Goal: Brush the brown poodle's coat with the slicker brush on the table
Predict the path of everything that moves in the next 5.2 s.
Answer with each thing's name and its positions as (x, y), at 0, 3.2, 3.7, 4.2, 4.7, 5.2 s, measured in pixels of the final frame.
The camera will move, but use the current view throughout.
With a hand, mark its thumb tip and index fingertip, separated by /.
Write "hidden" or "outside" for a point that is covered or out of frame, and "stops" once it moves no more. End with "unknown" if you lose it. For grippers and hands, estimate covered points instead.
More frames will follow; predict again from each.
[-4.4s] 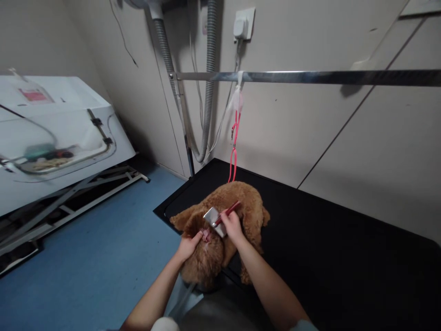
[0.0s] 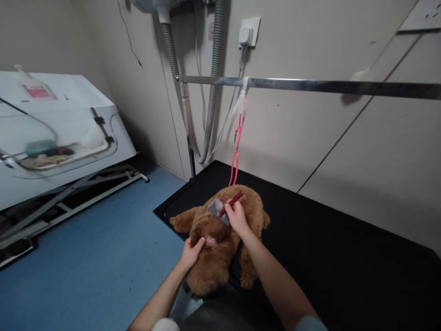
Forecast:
slicker brush with red handle: (221, 211) (215, 231) (225, 215) (226, 219) (231, 204) (222, 211)
brown poodle: (222, 234) (224, 219) (223, 222) stops
left hand: (204, 238)/(205, 237) (195, 216)/(196, 213) (198, 222)/(195, 215) (202, 240)/(200, 229) (207, 235)/(204, 224) (210, 228)/(207, 220)
right hand: (221, 208)/(221, 206) (228, 219)/(228, 220) (229, 209)/(229, 210) (226, 214)/(227, 213) (233, 203)/(233, 203) (222, 203)/(223, 204)

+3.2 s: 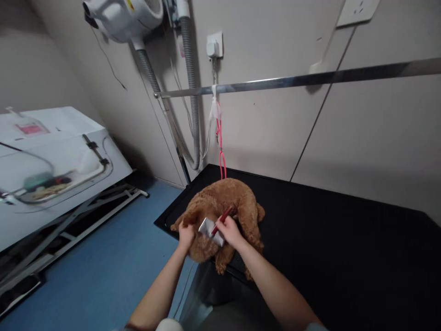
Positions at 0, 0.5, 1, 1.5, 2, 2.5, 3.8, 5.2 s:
slicker brush with red handle: (214, 230) (222, 214) (223, 217) (225, 203) (218, 210) (215, 216) (220, 202) (238, 202)
left hand: (194, 220)/(195, 217) (198, 225)/(195, 220) (203, 241)/(201, 232) (207, 235)/(204, 226) (209, 229)/(206, 222) (207, 228)/(206, 224) (212, 229)/(212, 221) (217, 243)/(211, 229)
right hand: (224, 216)/(225, 218) (225, 208)/(225, 209) (222, 213)/(223, 212) (227, 201)/(227, 202) (217, 203)/(218, 204) (217, 200)/(218, 200) (219, 195)/(220, 194) (236, 201)/(237, 202)

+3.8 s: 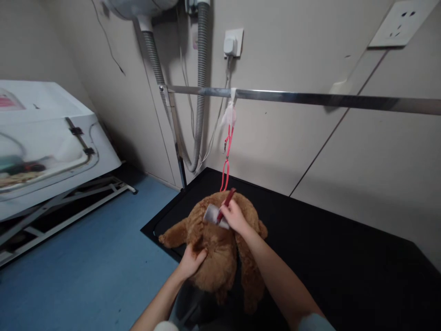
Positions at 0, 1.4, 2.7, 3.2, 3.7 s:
slicker brush with red handle: (218, 215) (238, 216) (220, 268) (231, 244) (212, 217)
left hand: (207, 246)/(207, 235) (211, 261)/(205, 244) (209, 252)/(221, 241) (201, 266)/(209, 263) (192, 271)/(196, 263)
right hand: (218, 207)/(219, 206) (236, 215)/(237, 216) (224, 257)/(224, 258) (229, 234)/(230, 237) (217, 215)/(215, 218)

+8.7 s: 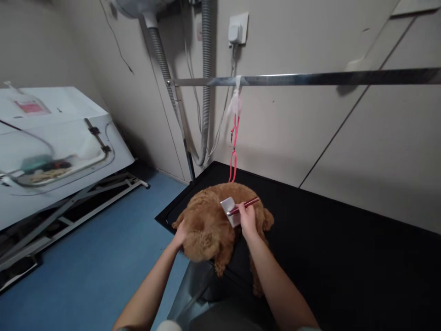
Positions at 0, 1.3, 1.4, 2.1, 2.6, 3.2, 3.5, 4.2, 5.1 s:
slicker brush with red handle: (233, 211) (256, 256) (274, 245) (276, 245) (256, 249) (282, 259) (286, 265) (264, 251) (294, 259)
brown poodle: (219, 222) (233, 221) (233, 221) (235, 222) (230, 218) (237, 218) (239, 219) (239, 221) (237, 223)
left hand: (193, 219)/(193, 215) (233, 240)/(227, 245) (233, 239)/(227, 245) (236, 232)/(239, 224) (246, 223)/(245, 223) (263, 254)/(259, 235) (267, 232)/(259, 232) (262, 226)/(255, 227) (258, 223)/(256, 226)
right hand: (235, 204)/(235, 206) (276, 242)/(273, 241) (279, 241)/(274, 241) (280, 240)/(273, 238) (267, 242)/(267, 241) (294, 257)/(293, 253) (302, 268)/(302, 265) (281, 254)/(281, 253) (296, 260)/(298, 257)

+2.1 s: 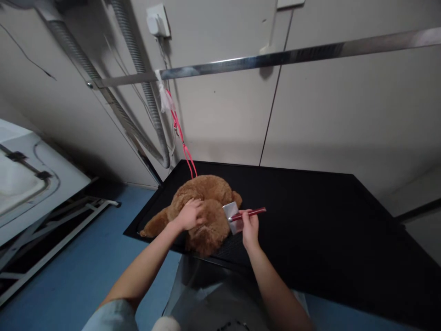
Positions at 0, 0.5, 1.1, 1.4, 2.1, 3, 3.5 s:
slicker brush with red handle: (236, 217) (220, 226) (244, 227) (248, 231) (225, 226) (249, 223) (234, 230)
left hand: (202, 218)/(205, 210) (213, 207)/(212, 208) (228, 228)/(225, 214) (230, 209)/(226, 211) (226, 205)/(220, 209) (223, 204)/(222, 208) (224, 203)/(225, 204)
right hand: (237, 212)/(234, 213) (228, 217)/(229, 217) (252, 222)/(252, 219) (259, 229)/(260, 226) (238, 223)/(239, 223) (249, 223)/(251, 221) (246, 228)/(247, 226)

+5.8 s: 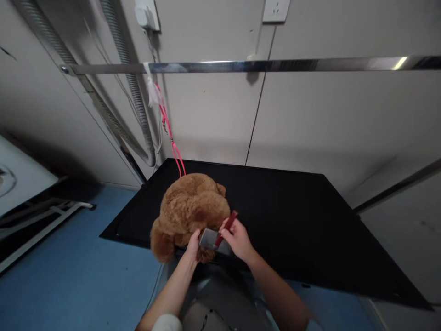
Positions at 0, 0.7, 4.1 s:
slicker brush with red handle: (217, 239) (235, 222) (219, 240)
right hand: (233, 216)/(236, 213) (241, 219)/(244, 216) (220, 270)/(212, 269)

